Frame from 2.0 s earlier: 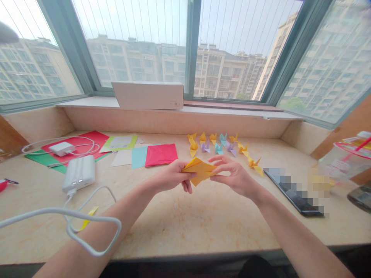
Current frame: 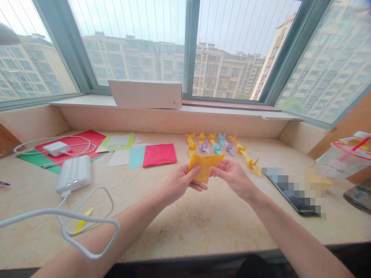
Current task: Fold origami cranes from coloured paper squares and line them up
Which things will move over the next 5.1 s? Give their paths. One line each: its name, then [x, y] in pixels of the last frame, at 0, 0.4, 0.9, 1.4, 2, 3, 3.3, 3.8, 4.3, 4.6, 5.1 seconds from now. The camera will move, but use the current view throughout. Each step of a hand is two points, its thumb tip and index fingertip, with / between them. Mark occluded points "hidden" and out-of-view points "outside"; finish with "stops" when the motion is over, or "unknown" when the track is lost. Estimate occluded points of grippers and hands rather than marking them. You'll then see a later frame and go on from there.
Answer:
partly folded yellow origami paper: [204, 165] [204, 165] [204, 165] [205, 166] [204, 166] [203, 167] [202, 164] [205, 157] [200, 166] [200, 160] [204, 158]
left hand: [204, 167]/[206, 171] [205, 167]/[207, 170] [204, 167]/[206, 171] [204, 168]/[205, 173] [204, 168]/[204, 174] [203, 169]/[202, 175] [200, 164]/[200, 167] [198, 160]/[196, 165] [194, 157]/[201, 161] [199, 163]/[198, 160] [202, 165]/[202, 159]
right hand: [211, 169]/[206, 158] [213, 166]/[207, 162] [220, 158]/[211, 166] [227, 154]/[216, 157] [223, 154]/[218, 158] [219, 160]/[217, 158] [219, 159]/[217, 159] [217, 161]/[213, 159] [215, 168]/[208, 169] [209, 173]/[202, 167] [213, 167]/[209, 167]

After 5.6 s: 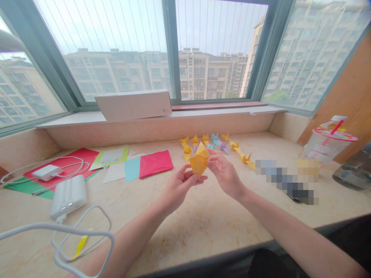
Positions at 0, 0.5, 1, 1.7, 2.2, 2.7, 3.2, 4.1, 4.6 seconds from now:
partly folded yellow origami paper: [199, 160] [200, 161] [201, 162] [203, 160] [203, 161] [202, 161] [202, 163] [201, 164] [201, 169]
left hand: [201, 175]/[200, 167] [202, 176]/[204, 176] [203, 176]/[206, 184] [202, 177]/[204, 182] [206, 178]/[206, 182] [203, 175]/[204, 180] [200, 172]/[200, 179] [192, 168]/[194, 175] [192, 169]/[194, 170]
right hand: [208, 163]/[206, 163] [207, 163]/[206, 165] [208, 163]/[207, 165] [210, 162]/[212, 162] [210, 163]/[214, 164] [210, 163]/[216, 161] [208, 165]/[211, 155] [204, 169]/[205, 158] [203, 171]/[204, 170]

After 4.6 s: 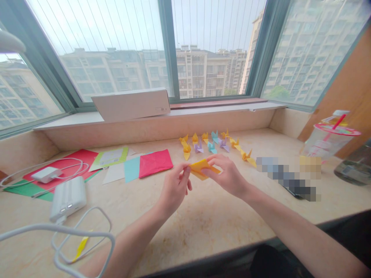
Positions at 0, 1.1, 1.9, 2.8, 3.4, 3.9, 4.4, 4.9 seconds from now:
partly folded yellow origami paper: [201, 168] [204, 174] [204, 174] [202, 158] [204, 162] stops
left hand: [191, 168]/[194, 169] [191, 167]/[191, 167] [195, 169]/[198, 178] [201, 172]/[206, 175] [203, 176]/[203, 189] [205, 180]/[208, 187] [200, 173]/[208, 185] [202, 176]/[203, 188]
right hand: [203, 170]/[204, 169] [205, 182]/[198, 173] [205, 177]/[199, 175] [204, 166]/[204, 156] [200, 171]/[202, 166] [204, 167]/[205, 164] [202, 168]/[204, 166] [202, 170]/[202, 166]

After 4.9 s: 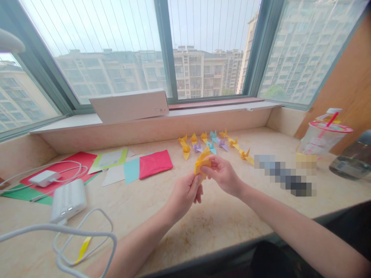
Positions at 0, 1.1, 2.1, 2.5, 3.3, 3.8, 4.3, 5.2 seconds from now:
partly folded yellow origami paper: [203, 163] [195, 169] [197, 166] [196, 167] [197, 168] [198, 172] [195, 166] [195, 170]
left hand: [202, 174]/[203, 187] [197, 173]/[198, 176] [197, 167]/[197, 175] [195, 167]/[197, 176] [193, 166]/[189, 158] [198, 172]/[199, 168] [194, 170]/[197, 162] [192, 166]/[195, 166]
right hand: [201, 169]/[202, 166] [200, 172]/[200, 172] [204, 167]/[201, 159] [201, 167]/[199, 173] [201, 167]/[200, 175] [202, 169]/[204, 158] [203, 166]/[201, 159] [202, 170]/[199, 164]

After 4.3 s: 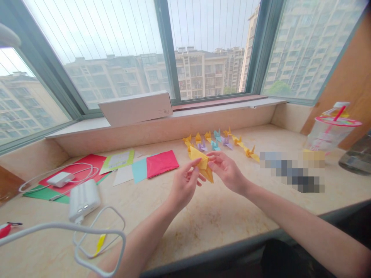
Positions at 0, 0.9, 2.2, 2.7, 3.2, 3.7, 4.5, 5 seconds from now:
partly folded yellow origami paper: [201, 164] [202, 168] [200, 167] [199, 166] [200, 168] [203, 170] [204, 173] [207, 175]
left hand: [201, 168]/[203, 161] [199, 164]/[201, 164] [191, 168]/[196, 166] [195, 168]/[197, 163] [197, 170]/[202, 165] [206, 173]/[205, 170] [203, 169]/[204, 169] unknown
right hand: [209, 163]/[207, 157] [208, 168]/[205, 162] [213, 170]/[201, 163] [211, 171]/[201, 165] [213, 166]/[207, 168] [213, 162]/[210, 164] [210, 167]/[206, 165] [209, 167]/[206, 164]

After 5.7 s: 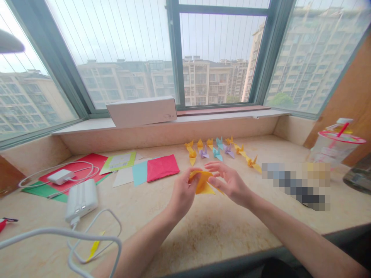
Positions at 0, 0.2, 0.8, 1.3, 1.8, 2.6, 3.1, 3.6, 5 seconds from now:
partly folded yellow origami paper: [203, 181] [202, 182] [207, 178] [207, 182] [206, 188] [206, 187] [206, 182] [209, 176] [204, 169]
left hand: [200, 174]/[203, 173] [199, 174]/[201, 173] [203, 179]/[202, 170] [201, 182]/[204, 172] [198, 185]/[204, 177] [196, 186]/[204, 182] [203, 182]/[207, 175] [201, 174]/[206, 177] [202, 171]/[197, 164]
right hand: [209, 180]/[205, 170] [207, 187]/[202, 168] [215, 174]/[210, 170] [214, 178]/[208, 177] [211, 184]/[204, 182] [214, 184]/[207, 185] [216, 178]/[207, 178] [219, 172]/[211, 172] [209, 179]/[206, 164]

